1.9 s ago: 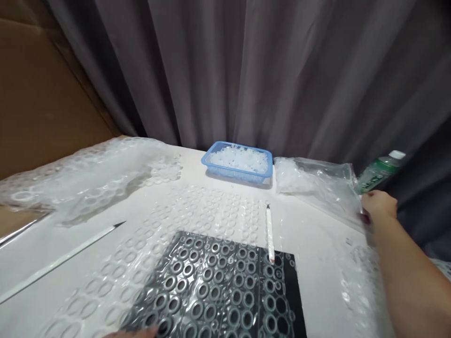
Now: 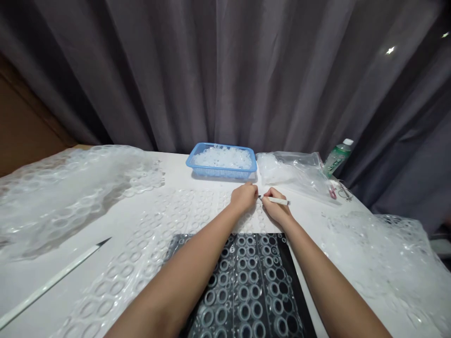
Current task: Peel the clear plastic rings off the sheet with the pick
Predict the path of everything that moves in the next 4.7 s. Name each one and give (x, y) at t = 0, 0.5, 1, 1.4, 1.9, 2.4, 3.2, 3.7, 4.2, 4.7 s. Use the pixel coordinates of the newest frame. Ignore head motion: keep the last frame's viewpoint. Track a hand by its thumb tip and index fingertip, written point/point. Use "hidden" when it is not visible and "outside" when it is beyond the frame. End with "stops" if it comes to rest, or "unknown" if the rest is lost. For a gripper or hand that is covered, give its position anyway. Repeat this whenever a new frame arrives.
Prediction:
white pen-shaped pick: (275, 200) (284, 201) (281, 201) (284, 201) (286, 201) (285, 202) (288, 216) (293, 224) (290, 226) (298, 226)
bunch of clear plastic rings: hidden hidden hidden (260, 199) (257, 182) hidden hidden hidden hidden hidden
left hand: (256, 193)/(256, 195) (259, 202)/(261, 201) (259, 192)/(258, 198) (262, 206)/(264, 204) (258, 185)/(262, 192) (261, 216)/(264, 218) (258, 204)/(258, 203) (264, 223)/(265, 222) (262, 218)/(263, 219) (266, 227)/(271, 227)
right hand: (265, 199)/(266, 200) (272, 200)/(275, 204) (268, 202)/(273, 205) (272, 201)/(276, 205) (274, 204)/(278, 205) (271, 208)/(275, 210) (267, 220)/(272, 222) (270, 222)/(277, 226) (273, 227)/(276, 229) (274, 227)/(281, 231)

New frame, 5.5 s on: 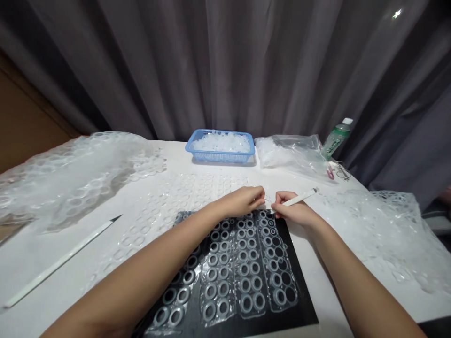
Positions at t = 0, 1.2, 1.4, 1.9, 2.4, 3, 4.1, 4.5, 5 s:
white pen-shaped pick: (293, 201) (294, 206) (293, 206) (296, 205) (294, 209) (299, 219) (306, 228) (305, 226) (309, 228)
bunch of clear plastic rings: hidden hidden hidden (265, 203) (266, 222) hidden hidden (261, 226) hidden
left hand: (264, 202)/(262, 204) (265, 219)/(266, 218) (265, 223)/(265, 221) (264, 204)/(261, 205) (268, 232)/(269, 227) (268, 231)/(265, 232) (271, 247)/(273, 239) (268, 241)/(265, 240) (268, 236)/(266, 235)
right hand: (272, 207)/(279, 210) (272, 217)/(279, 215) (270, 218)/(278, 217) (273, 219)/(281, 217) (272, 226)/(279, 223) (280, 231)/(282, 229) (282, 239)/(286, 239) (283, 240)/(287, 237) (285, 247)/(289, 245)

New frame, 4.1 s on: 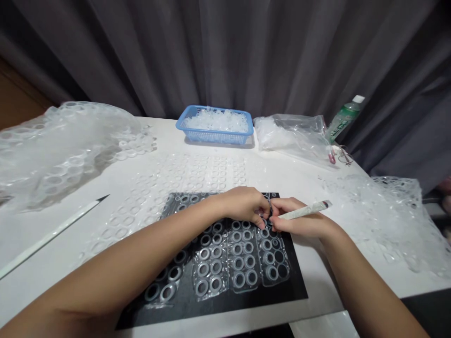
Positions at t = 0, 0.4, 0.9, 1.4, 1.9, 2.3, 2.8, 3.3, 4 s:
white pen-shaped pick: (301, 212) (299, 210) (304, 213) (297, 215) (296, 212) (296, 212) (303, 218) (296, 220) (297, 219)
left hand: (263, 230)/(266, 222) (260, 225)/(258, 224) (260, 220)/(258, 219) (269, 188)/(260, 198) (254, 232)/(260, 234) (265, 232)/(266, 234) (267, 241)/(267, 242) (269, 246)/(266, 244) (265, 247)/(271, 246)
right hand: (275, 223)/(279, 222) (276, 224)/(280, 221) (278, 230)/(282, 228) (278, 232)/(281, 230) (278, 231)/(280, 229) (281, 233)/(281, 229) (283, 240)/(285, 236) (281, 242)/(283, 239) (282, 243)/(282, 240)

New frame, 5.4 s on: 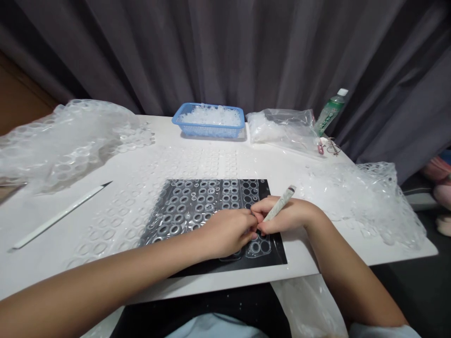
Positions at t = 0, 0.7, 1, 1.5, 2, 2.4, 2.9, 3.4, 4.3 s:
white pen-shaped pick: (278, 207) (283, 213) (278, 213) (272, 206) (266, 205) (266, 209) (268, 208) (273, 196) (262, 218)
bunch of clear plastic rings: hidden (246, 242) (221, 182) (186, 97) hidden hidden hidden hidden hidden
left hand: (254, 235)/(255, 235) (253, 248)/(254, 246) (254, 253)/(254, 256) (187, 95)/(186, 99) (184, 92)/(187, 104) (180, 118)/(187, 112) (186, 137)/(186, 142) (200, 126)/(207, 123) (225, 236)/(222, 247)
right hand: (265, 231)/(266, 227) (267, 243)/(268, 237) (268, 243)/(267, 239) (252, 200)/(256, 206) (251, 191)/(250, 198) (247, 193)/(248, 200) (249, 193)/(250, 201) (243, 211)/(252, 208) (244, 241)/(249, 235)

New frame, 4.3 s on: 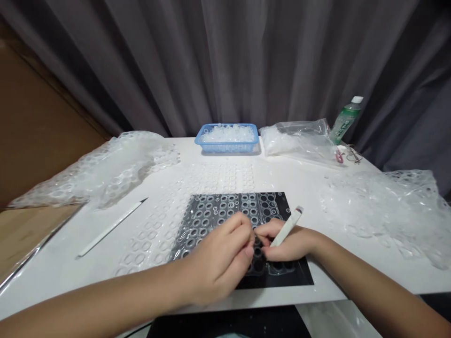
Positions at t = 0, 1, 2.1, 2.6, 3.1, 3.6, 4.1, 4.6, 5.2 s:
white pen-shaped pick: (285, 230) (288, 218) (289, 214) (294, 208) (293, 207) (289, 213) (289, 209) (290, 206) (285, 208)
bunch of clear plastic rings: hidden (256, 229) (260, 226) (257, 214) (257, 219) (252, 209) (257, 212) hidden hidden
left hand: (252, 248)/(249, 258) (245, 240)/(251, 238) (257, 235)/(252, 236) (255, 213)/(247, 219) (253, 225)/(252, 224) (248, 209)/(249, 215) (252, 219)/(254, 217) (241, 183)/(236, 192) (253, 206)/(250, 209)
right hand: (267, 254)/(273, 247) (269, 234)/(274, 230) (266, 222)/(272, 222) (265, 213)/(272, 214) (266, 215)/(273, 215) (266, 217)/(273, 217) (262, 209)/(270, 212) (262, 205)/(270, 210) (259, 204)/(267, 208)

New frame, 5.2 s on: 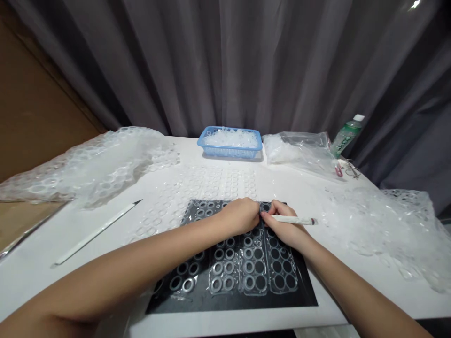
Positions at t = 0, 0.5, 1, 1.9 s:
white pen-shaped pick: (290, 220) (289, 220) (287, 195) (277, 201)
bunch of clear plastic rings: hidden (254, 202) (245, 184) hidden
left hand: (257, 215)/(253, 218) (254, 206)/(253, 210) (252, 177)/(246, 179) (249, 200)/(250, 204)
right hand: (264, 213)/(272, 218) (265, 215)/(273, 220) (261, 191)/(267, 200) (258, 203)/(265, 206)

